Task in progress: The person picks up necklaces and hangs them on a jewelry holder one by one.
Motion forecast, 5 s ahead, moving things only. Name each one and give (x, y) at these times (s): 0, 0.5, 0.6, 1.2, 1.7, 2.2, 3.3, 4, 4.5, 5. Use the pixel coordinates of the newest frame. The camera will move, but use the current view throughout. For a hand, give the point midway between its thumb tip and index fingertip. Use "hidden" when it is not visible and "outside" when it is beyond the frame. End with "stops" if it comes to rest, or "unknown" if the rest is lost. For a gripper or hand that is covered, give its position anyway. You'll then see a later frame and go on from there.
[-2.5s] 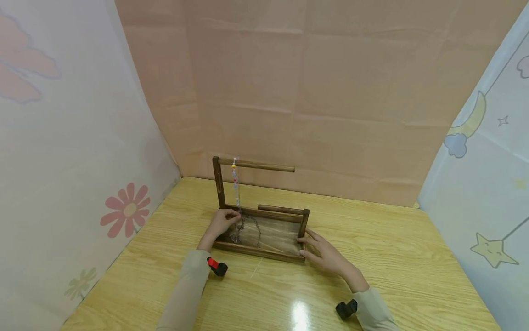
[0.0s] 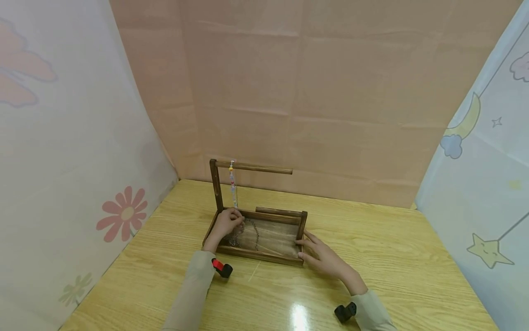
dark metal link chain necklace: (250, 233) (251, 233) (252, 233) (252, 233) (252, 233) (252, 233) (252, 231) (250, 226) (251, 222) (254, 216)
left hand: (246, 221) (249, 217) (249, 217) (253, 219) (254, 216) (255, 214) (252, 204) (252, 198) (253, 192) (258, 186)

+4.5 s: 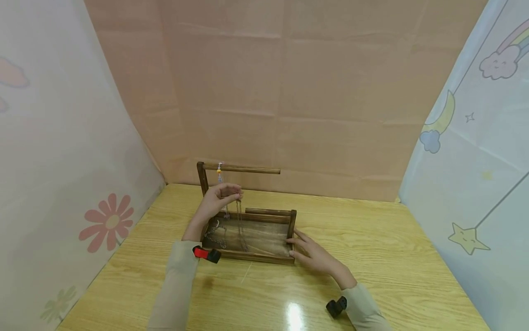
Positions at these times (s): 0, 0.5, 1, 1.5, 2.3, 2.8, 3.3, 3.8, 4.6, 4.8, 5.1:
dark metal link chain necklace: (241, 223) (243, 217) (245, 214) (247, 211) (254, 210) (260, 210) (265, 210) (268, 208) (273, 206) stops
left hand: (242, 194) (246, 187) (249, 183) (252, 182) (260, 181) (265, 181) (272, 181) (276, 180) (282, 177) stops

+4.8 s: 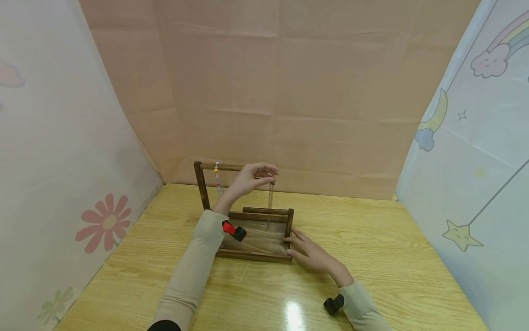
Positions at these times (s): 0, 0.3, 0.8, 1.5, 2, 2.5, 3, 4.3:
dark metal link chain necklace: (270, 204) (272, 203) (273, 200) (273, 195) (270, 195) (267, 194) (264, 194) (256, 193)
left hand: (280, 175) (281, 174) (283, 171) (282, 166) (279, 165) (275, 165) (272, 166) (262, 166)

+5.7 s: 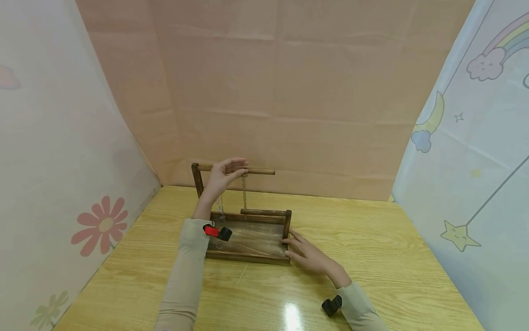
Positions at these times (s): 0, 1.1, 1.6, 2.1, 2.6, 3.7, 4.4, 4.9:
left hand: (248, 166) (241, 166) (237, 167) (237, 170) (238, 171) (238, 176) (235, 181) (232, 187)

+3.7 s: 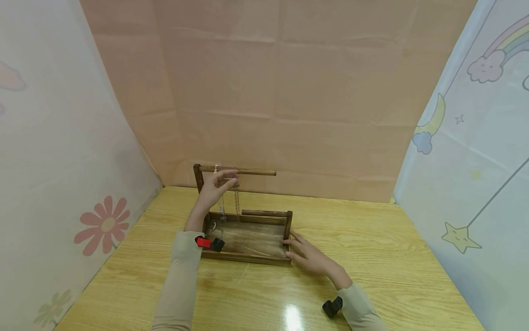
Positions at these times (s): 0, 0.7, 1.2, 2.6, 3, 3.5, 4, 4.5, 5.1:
left hand: (239, 177) (236, 181) (233, 187) (229, 204) (228, 206) (228, 208) (228, 212) (228, 218) (229, 224)

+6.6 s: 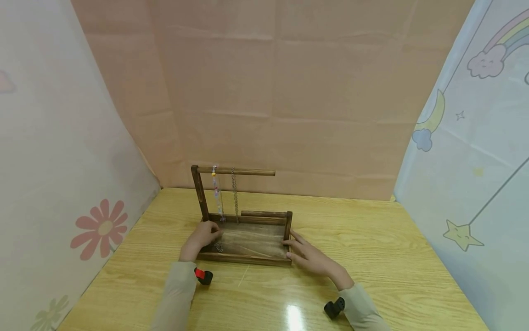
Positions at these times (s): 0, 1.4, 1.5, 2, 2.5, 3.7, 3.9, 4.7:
thin silver necklace: (218, 246) (219, 246) (218, 246) (219, 245) (219, 238) (222, 235) stops
left hand: (224, 236) (220, 240) (220, 241) (223, 237) (222, 226) (231, 222) stops

